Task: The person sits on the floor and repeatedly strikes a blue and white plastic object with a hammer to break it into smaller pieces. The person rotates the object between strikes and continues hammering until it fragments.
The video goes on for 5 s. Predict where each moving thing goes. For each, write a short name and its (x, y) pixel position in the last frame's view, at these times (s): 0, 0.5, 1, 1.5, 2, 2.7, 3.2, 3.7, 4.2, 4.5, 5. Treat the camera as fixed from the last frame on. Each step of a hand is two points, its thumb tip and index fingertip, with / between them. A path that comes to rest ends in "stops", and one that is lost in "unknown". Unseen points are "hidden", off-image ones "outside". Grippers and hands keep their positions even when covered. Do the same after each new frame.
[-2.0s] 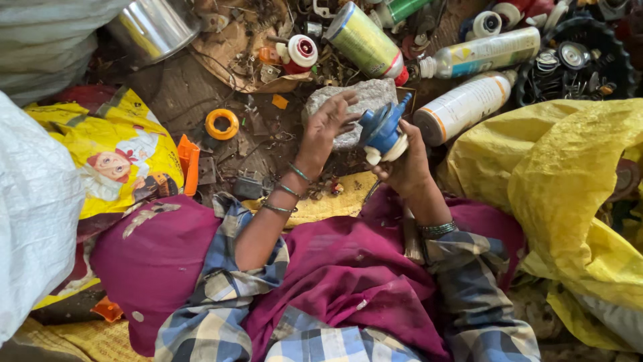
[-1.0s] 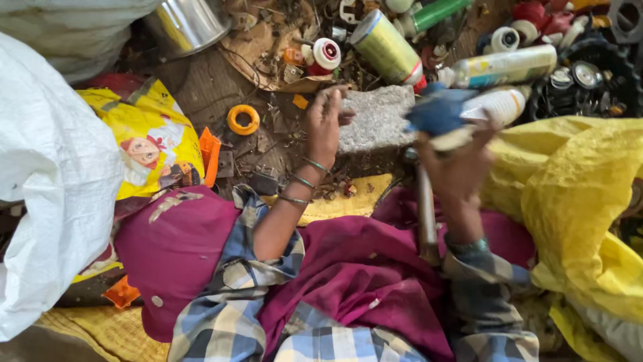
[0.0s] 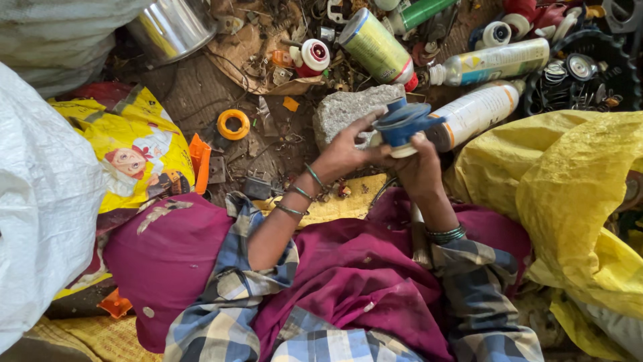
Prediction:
blue and white gas regulator: (404, 125) (382, 123) (364, 129) (356, 129) stops
left hand: (391, 153)/(385, 106) (380, 149)/(380, 126) (361, 131)/(353, 122) (358, 126)/(340, 101) (355, 146)/(343, 108) (355, 150)/(347, 111) stops
right hand: (416, 137)/(399, 122) (394, 140)/(389, 133) (392, 140)/(387, 137) (371, 155)/(369, 147) (365, 158)/(368, 149) (366, 150)/(374, 143) stops

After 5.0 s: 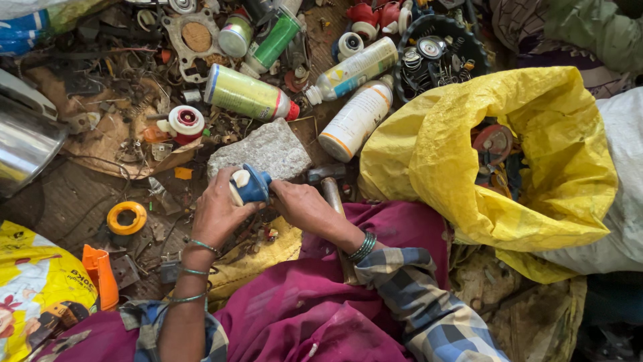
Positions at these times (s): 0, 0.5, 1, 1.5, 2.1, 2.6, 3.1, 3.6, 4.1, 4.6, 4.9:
hammer with wooden handle: (334, 201) (334, 201) (334, 201) (334, 201) (334, 201) (342, 218) (343, 213) (344, 214) (314, 235) (330, 236) (313, 231)
right hand: (272, 204)/(277, 191) (269, 203)/(277, 192) (270, 204)/(276, 192) (272, 206)/(277, 192) (293, 197)/(297, 185) (338, 214)/(349, 196) (345, 201)/(330, 202) (336, 212)/(336, 212) (314, 273)/(325, 230) (327, 279)/(341, 237) (318, 271)/(323, 229)

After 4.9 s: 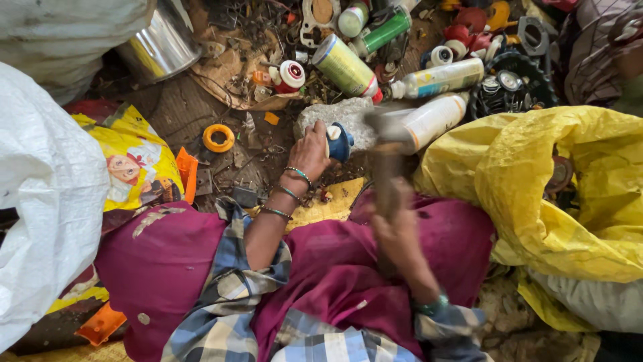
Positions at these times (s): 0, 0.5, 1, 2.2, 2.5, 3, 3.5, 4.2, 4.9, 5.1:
hammer with wooden handle: (387, 176) (466, 160) (463, 157) (441, 154) (404, 156) (556, 171) (485, 145) (533, 147) (473, 145) (536, 171)
right hand: (377, 214)/(393, 178) (418, 202)/(443, 185) (426, 205)/(447, 184) (414, 197)/(433, 171) (380, 186)/(391, 165) (426, 189)/(441, 160) (453, 185)/(471, 161) (507, 189)/(477, 179) (442, 192)/(441, 180) (410, 174)/(408, 167)

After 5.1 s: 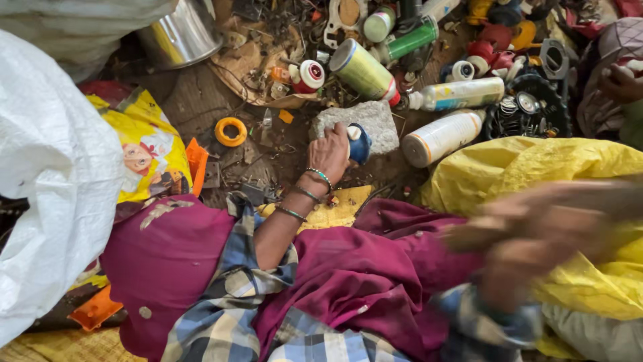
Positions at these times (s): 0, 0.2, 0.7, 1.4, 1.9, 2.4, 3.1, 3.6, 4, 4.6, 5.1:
hammer with wooden handle: (573, 206) (409, 191) (553, 173) (561, 213) (552, 181) (401, 187) (405, 181) stops
left hand: (349, 159)/(338, 132) (349, 152)/(340, 128) (352, 161)/(341, 134) (351, 160)/(337, 131) (346, 152)/(337, 130) (337, 141)/(333, 125) (350, 121)/(345, 122) (347, 119)/(352, 120) (353, 129)/(348, 126) (349, 132)/(351, 113) (350, 131)/(348, 110)
right hand: (438, 193)/(435, 185) (403, 206)/(404, 207) (459, 198)/(451, 187) (492, 206)/(496, 181) (543, 239)/(511, 193) (394, 199)/(391, 201) (399, 194)/(395, 197) stops

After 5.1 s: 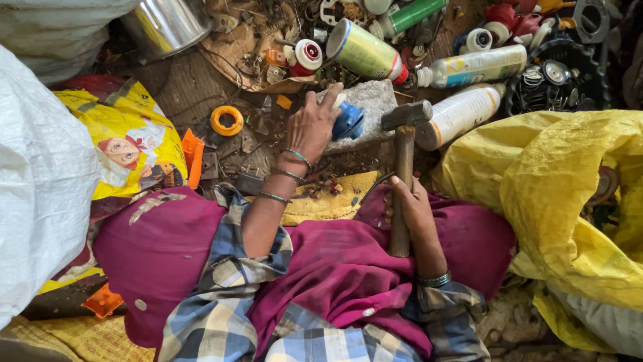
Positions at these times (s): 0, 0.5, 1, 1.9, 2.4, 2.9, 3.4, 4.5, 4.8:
hammer with wooden handle: (404, 167) (404, 166) (404, 166) (404, 165) (404, 166) (403, 166) (399, 167) (423, 168) (375, 169)
left hand: (340, 109)/(338, 86) (305, 122)/(338, 88) (313, 127)/(333, 94) (352, 113)/(338, 126) (347, 135)/(336, 94) (346, 141)/(328, 110) (342, 149)/(326, 109) (328, 132)/(326, 113) (331, 133)/(326, 111)
right hand: (396, 179)/(394, 182) (395, 178)/(395, 182) (395, 179)/(394, 183) (395, 178)/(393, 182) (395, 178)/(394, 181) (393, 180)/(393, 181) (386, 185)/(389, 179) (402, 204)/(408, 191) (367, 194)/(374, 183)

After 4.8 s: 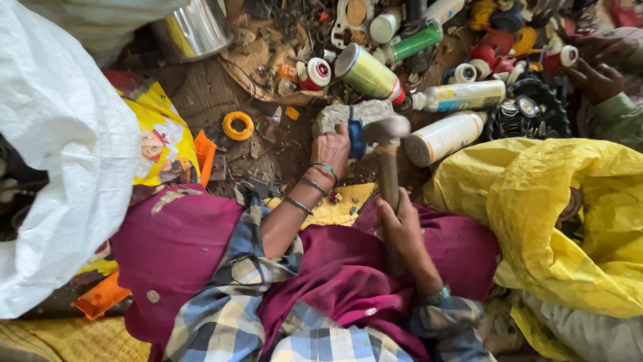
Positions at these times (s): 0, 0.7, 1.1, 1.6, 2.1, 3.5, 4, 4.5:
hammer with wooden handle: (388, 178) (395, 190) (532, 177) (568, 193) (446, 185) (418, 192) (410, 173) (415, 182)
left hand: (340, 149)/(336, 128) (346, 149)/(340, 128) (341, 149)/(338, 131) (340, 144)/(336, 127) (332, 134)/(328, 125) (336, 137)/(337, 128) (337, 137)/(336, 131) (337, 148)/(338, 125)
right hand: (380, 200)/(386, 191) (386, 203)/(388, 197) (456, 199)/(452, 187) (564, 214)/(519, 191) (436, 205)/(434, 207) (408, 211)/(408, 208) (402, 198)/(406, 185) (414, 188)/(407, 195)

